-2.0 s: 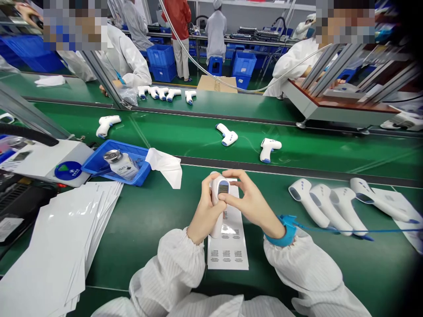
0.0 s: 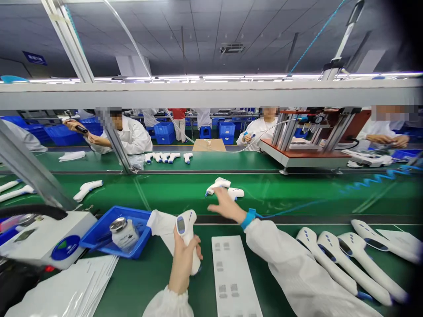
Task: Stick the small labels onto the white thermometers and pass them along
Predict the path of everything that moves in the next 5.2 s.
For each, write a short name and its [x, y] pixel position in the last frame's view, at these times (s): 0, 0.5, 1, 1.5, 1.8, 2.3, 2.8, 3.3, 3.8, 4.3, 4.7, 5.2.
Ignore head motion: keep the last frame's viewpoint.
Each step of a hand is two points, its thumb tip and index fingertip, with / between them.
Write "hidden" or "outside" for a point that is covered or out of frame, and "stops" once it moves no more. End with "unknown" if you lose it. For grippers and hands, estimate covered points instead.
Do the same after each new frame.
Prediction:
white and blue thermometer: [188, 236] [200, 248] [224, 285] [222, 275] [221, 273] [222, 269] [220, 267] [222, 265] [222, 266] [222, 268] stops
white and blue thermometer: [235, 193] [260, 216] [284, 256] stops
left hand: [200, 232]/[187, 219] [212, 258]/[197, 226] [231, 277]/[212, 250] [229, 264]/[212, 242] [228, 265]/[213, 242] [232, 267]/[217, 242] [231, 267]/[219, 242] [231, 267]/[218, 242] [231, 268]/[218, 242] [224, 264]/[218, 243] [223, 263]/[217, 244] [234, 279]/[216, 243]
right hand: [212, 211]/[212, 193] [265, 228]/[265, 217] [256, 299]/[251, 295] [237, 281]/[232, 280] [235, 280]/[235, 285] [229, 262]/[229, 265] [225, 251]/[224, 255] [224, 249]/[224, 254] [224, 249]/[224, 253] [224, 248]/[224, 253] [220, 257]/[219, 247] [218, 265]/[216, 246]

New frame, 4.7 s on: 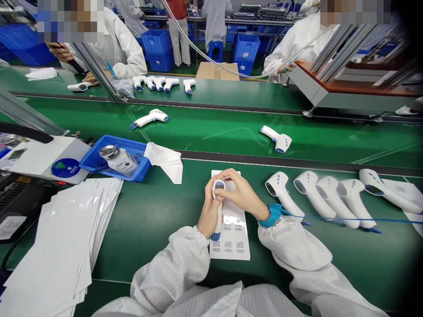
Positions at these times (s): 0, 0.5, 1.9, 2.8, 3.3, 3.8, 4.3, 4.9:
white and blue thermometer: [218, 203] [216, 201] [125, 110] stops
white and blue thermometer: [277, 138] [277, 138] [217, 203] [217, 191] [215, 190] [215, 188] stops
left hand: [219, 192]/[214, 177] [227, 203]/[214, 176] [221, 197]/[211, 173] [223, 192]/[211, 171] stops
right hand: [217, 188]/[216, 180] [214, 193]/[214, 179] [231, 185]/[225, 172] [225, 172]/[222, 175] [225, 172]/[222, 175] [223, 173]/[223, 176] [232, 196]/[234, 198] [221, 178]/[222, 180]

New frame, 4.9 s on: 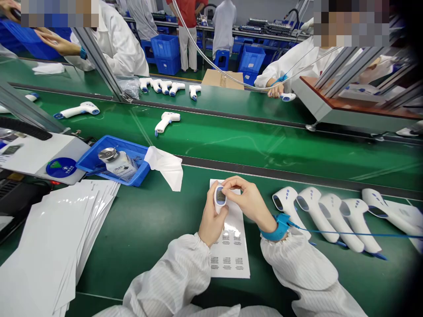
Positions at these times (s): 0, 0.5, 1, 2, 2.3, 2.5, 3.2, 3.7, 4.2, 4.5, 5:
white and blue thermometer: [220, 202] [225, 202] [227, 204] [223, 205] [224, 219] hidden [215, 183] [217, 130] stops
white and blue thermometer: hidden [307, 154] [307, 154] [307, 154] [307, 154] [307, 154] [307, 154] [276, 146] [251, 149] [215, 185] [200, 204]
left hand: [226, 205]/[218, 182] [226, 205]/[218, 182] [221, 201]/[215, 182] [226, 207]/[217, 182] [224, 208]/[217, 182] [220, 204]/[217, 185] [212, 197]/[204, 177] [217, 203]/[221, 190] [203, 194]/[202, 182] [198, 190]/[198, 174] [211, 191]/[196, 172]
right hand: [224, 190]/[225, 192] [223, 190]/[223, 191] [223, 189]/[224, 190] [217, 196]/[219, 185] [220, 203]/[216, 186] [225, 194]/[221, 191] [219, 192]/[220, 171] [282, 149]/[291, 146] [261, 141]/[260, 141] [227, 165]/[223, 162] [220, 199]/[215, 199]

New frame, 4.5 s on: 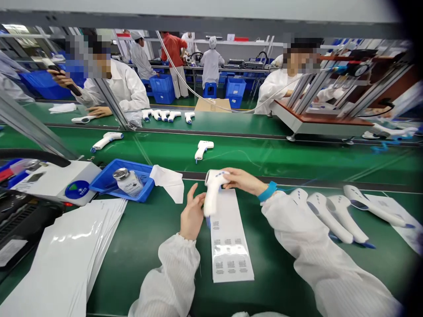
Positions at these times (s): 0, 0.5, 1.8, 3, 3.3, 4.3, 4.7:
white and blue thermometer: [213, 189] [201, 202] [228, 220] [230, 218] [230, 219] [229, 222] [229, 222]
left hand: [199, 197]/[198, 185] [210, 199]/[196, 183] [237, 225]/[224, 201] [234, 230]/[224, 202] [234, 229]/[225, 202] [229, 222]/[223, 203] [228, 221]/[223, 203]
right hand: [222, 175]/[219, 173] [220, 206]/[215, 207] [232, 212]/[232, 216] [230, 208]/[231, 211] stops

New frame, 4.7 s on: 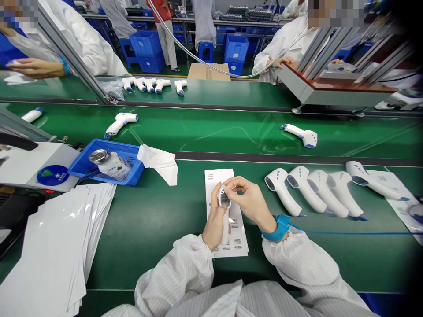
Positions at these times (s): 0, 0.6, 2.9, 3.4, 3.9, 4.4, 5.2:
white and blue thermometer: [224, 208] [222, 200] [167, 118] stops
white and blue thermometer: [301, 135] [301, 135] hidden [232, 166] [240, 243] [224, 213] [222, 204]
left hand: [224, 203]/[219, 184] [222, 191]/[219, 178] unknown
right hand: [227, 191]/[227, 193] [233, 183]/[230, 187] unknown

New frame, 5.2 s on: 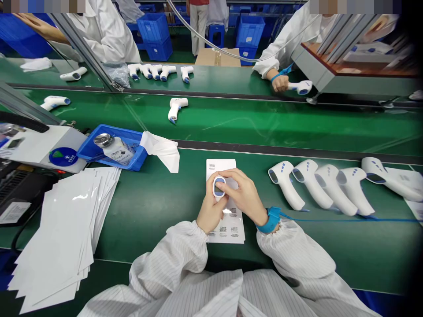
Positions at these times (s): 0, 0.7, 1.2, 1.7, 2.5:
white and blue thermometer: [219, 190] [177, 194] [121, 203] [87, 219] [75, 213]
white wiping cloth: [162, 150] [162, 150] [135, 146] [133, 147] [83, 197]
left hand: [230, 191]/[218, 172] [185, 187]/[169, 169] [125, 192]/[109, 179] [89, 207]/[77, 196] [76, 205]/[60, 192]
right hand: [218, 182]/[216, 177] [176, 161]/[179, 155] [120, 135]/[125, 138] [100, 140]/[108, 144] [27, 199]/[39, 203]

